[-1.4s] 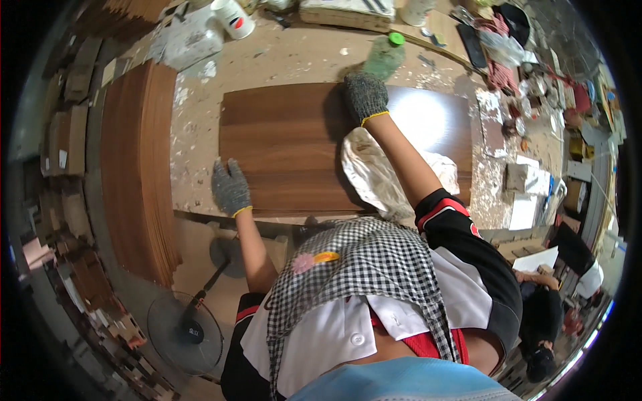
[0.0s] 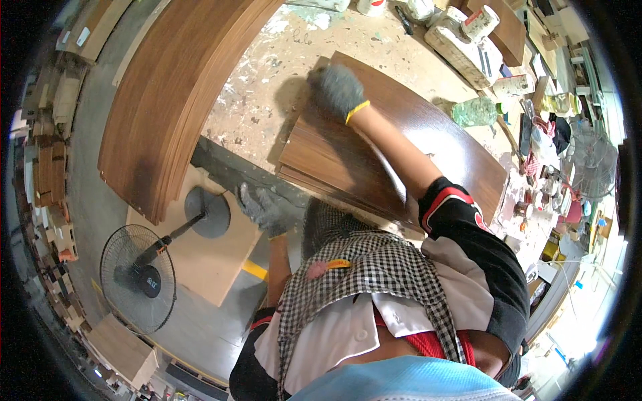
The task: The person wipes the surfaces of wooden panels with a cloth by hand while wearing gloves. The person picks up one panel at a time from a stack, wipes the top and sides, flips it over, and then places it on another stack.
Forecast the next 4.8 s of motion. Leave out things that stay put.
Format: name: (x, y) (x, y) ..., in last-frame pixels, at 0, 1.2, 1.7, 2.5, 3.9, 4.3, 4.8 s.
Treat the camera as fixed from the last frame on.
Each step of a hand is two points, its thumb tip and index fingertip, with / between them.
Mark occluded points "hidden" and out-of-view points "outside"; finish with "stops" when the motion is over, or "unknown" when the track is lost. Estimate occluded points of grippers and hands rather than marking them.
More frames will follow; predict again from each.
white cloth: (447, 203) (447, 203) (447, 203) (447, 203) (406, 122) (398, 120) (397, 120)
small blue sanding block: hidden hidden hidden hidden (475, 250) (494, 213) (502, 208)
left hand: (258, 192)/(244, 188) (294, 229)/(294, 231) (273, 226)/(269, 218) (378, 138)/(383, 123) (361, 130)/(364, 119) (352, 130)/(355, 117) (354, 133)/(359, 124)
right hand: (309, 83)/(313, 81) (288, 163)/(279, 156) (318, 176)/(311, 165) (373, 203)/(380, 188) (473, 255)/(480, 250) (493, 217)/(497, 211) (503, 172)/(509, 168)

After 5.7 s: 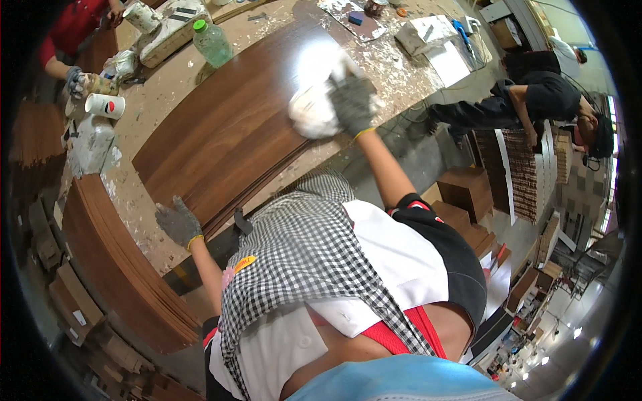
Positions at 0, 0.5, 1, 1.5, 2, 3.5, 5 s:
white cloth: (323, 103) (321, 105) (194, 225) (206, 197) (152, 199) (148, 184) (157, 159)
left hand: (176, 199)/(158, 207) (162, 193)/(162, 189) (161, 185)/(166, 190) (209, 210)/(189, 223) (200, 210)/(188, 217) (203, 216)/(189, 223) (202, 218)/(188, 224)
right hand: (328, 96)/(329, 82) (334, 109)/(332, 89) (208, 236)/(190, 234) (212, 187)/(199, 185) (160, 190)/(158, 183) (155, 176)/(151, 174) (146, 179)/(145, 173)

